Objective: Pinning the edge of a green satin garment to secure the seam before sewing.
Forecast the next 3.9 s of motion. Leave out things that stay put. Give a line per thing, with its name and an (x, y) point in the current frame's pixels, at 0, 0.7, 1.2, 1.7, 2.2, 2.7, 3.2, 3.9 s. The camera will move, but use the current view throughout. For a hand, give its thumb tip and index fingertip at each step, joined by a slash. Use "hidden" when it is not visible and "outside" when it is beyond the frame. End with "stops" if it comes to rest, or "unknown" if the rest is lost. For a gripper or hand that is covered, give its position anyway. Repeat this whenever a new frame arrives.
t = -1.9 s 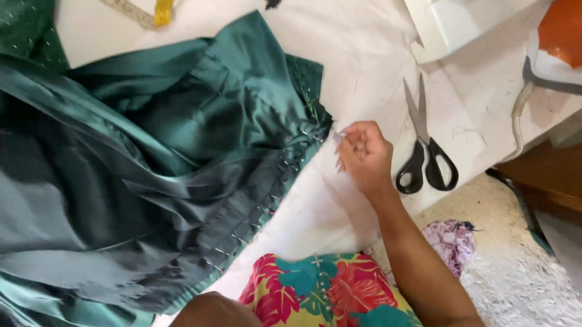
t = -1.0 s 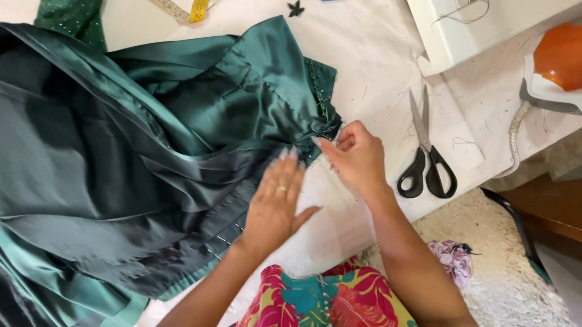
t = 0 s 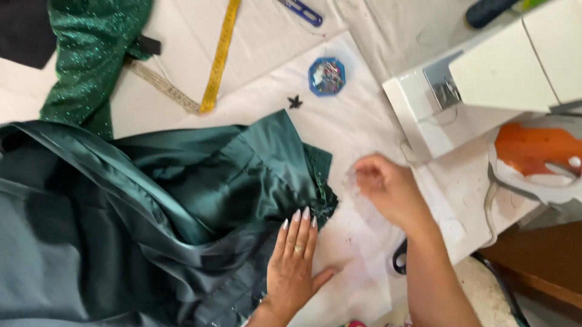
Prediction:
green satin garment: (164, 232) (160, 221) (166, 224) (178, 229) (181, 229) (182, 230) (178, 230) (174, 229)
sewing pin: hidden (335, 79) (329, 146) (322, 229) (326, 225) (322, 220) (322, 223) (318, 230)
left hand: (338, 269)/(314, 221) (339, 264)/(315, 221) (330, 288)/(321, 260) (326, 269)/(303, 232) (322, 262)/(303, 225) (280, 264)/(282, 254) (327, 256)/(314, 222) (325, 256)/(313, 223)
right hand: (357, 181)/(354, 169) (341, 80)/(341, 82) (372, 99)/(379, 114) (326, 235)/(328, 241) (327, 228)/(334, 237) (325, 225)/(336, 236) (325, 225)/(328, 235) (326, 232)/(326, 233)

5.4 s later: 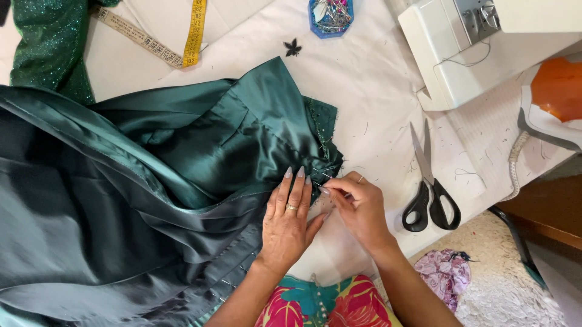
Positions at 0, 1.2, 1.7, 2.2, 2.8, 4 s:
left hand: (328, 212)/(310, 179) (327, 213)/(306, 179) (329, 215)/(307, 181) (334, 216)/(316, 178) (335, 215)/(318, 177) (346, 225)/(326, 175)
right hand: (329, 189)/(324, 185) (330, 189)/(329, 186) (332, 194)/(330, 187) (333, 189)/(344, 181) (326, 184)/(352, 176) (336, 173)/(343, 158)

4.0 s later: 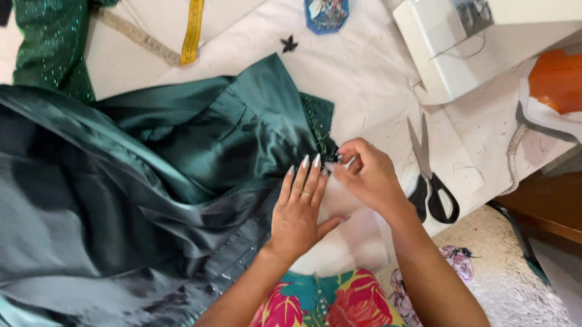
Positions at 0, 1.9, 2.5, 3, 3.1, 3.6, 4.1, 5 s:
green satin garment: (164, 193) (171, 194) (184, 216) stops
sewing pin: hidden (332, 30) (368, 122) (350, 167) (349, 166) (322, 187) (327, 183) (315, 180)
left hand: (345, 219)/(325, 170) (259, 282)/(257, 270) (265, 275)/(259, 279) (262, 307)/(260, 300) (271, 309)/(268, 292) (288, 261)/(285, 250) (310, 194)/(319, 197) (304, 177)/(315, 207)
right hand: (334, 167)/(341, 153) (338, 32)/(334, 27) (379, 122)/(370, 116) (362, 164)/(357, 162) (363, 166)/(357, 163) (326, 180)/(327, 176) (334, 176)/(333, 171) (321, 175)/(324, 174)

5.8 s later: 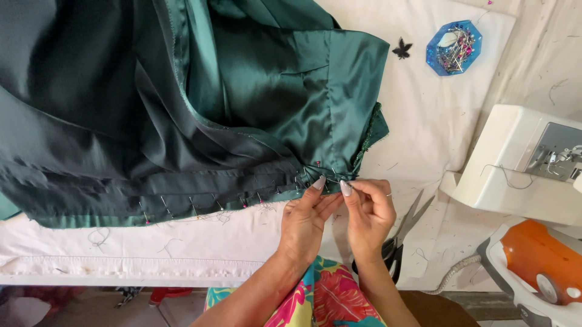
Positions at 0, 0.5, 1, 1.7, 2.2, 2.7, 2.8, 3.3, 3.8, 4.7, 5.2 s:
left hand: (321, 179)/(329, 195) (323, 180)/(333, 195) (331, 177)/(328, 201) (328, 177)/(324, 198) (331, 176)/(316, 200) (330, 177)/(321, 200) (330, 177)/(319, 201) (330, 183)/(324, 200) (327, 187)/(327, 194) (321, 178)/(311, 201) (317, 182)/(306, 200)
right hand: (345, 183)/(350, 183) (346, 186)/(349, 186) (347, 188)/(349, 187) (344, 193)/(350, 192) (344, 193)/(351, 191) (344, 191)/(351, 190) (345, 191)/(351, 191) (344, 192)/(346, 194) (342, 193)/(342, 195) (345, 195)/(346, 189) (344, 194)/(345, 192)

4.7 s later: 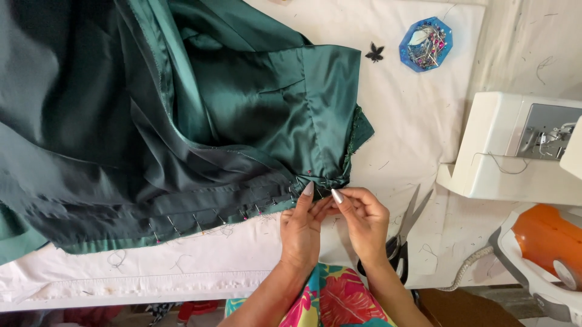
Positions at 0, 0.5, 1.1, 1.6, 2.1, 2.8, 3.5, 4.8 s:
left hand: (310, 184)/(304, 207) (309, 188)/(303, 206) (310, 185)/(301, 203) (302, 186)/(311, 204) (322, 191)/(324, 203) (288, 211)/(291, 214) (295, 193)/(308, 189) (290, 208)/(293, 209)
right hand: (335, 198)/(335, 192) (334, 197)/(335, 195) (332, 194)/(331, 193) (335, 195)/(337, 192) (341, 199)/(345, 193) (314, 202)/(318, 197) (383, 168)/(385, 154) (444, 55)/(448, 44)

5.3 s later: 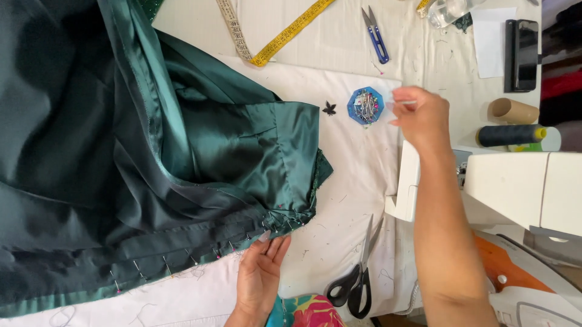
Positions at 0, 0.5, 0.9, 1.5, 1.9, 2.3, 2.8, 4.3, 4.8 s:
green satin garment: (150, 170) (150, 169) (148, 166) (143, 174) (147, 178) (145, 178) (145, 178) (140, 176) (140, 177)
sewing pin: hidden (367, 127) (369, 142) (314, 224) (312, 231) (304, 239) (298, 255) (282, 228) (282, 228)
left hand: (264, 240)/(267, 239) (263, 238)/(265, 241) (259, 238)/(261, 237) (258, 227)/(267, 227) (260, 224)/(271, 230) (304, 251)/(304, 239) (296, 263)/(300, 257) (269, 224)/(275, 223) (275, 226)/(278, 225)
right hand: (391, 110)/(389, 100) (372, 134)/(370, 127) (374, 143)/(373, 143) (320, 228)/(318, 222) (318, 232)/(314, 227) (311, 236)/(307, 229) (306, 250)/(302, 247) (287, 233)/(292, 235) (286, 233)/(292, 235)

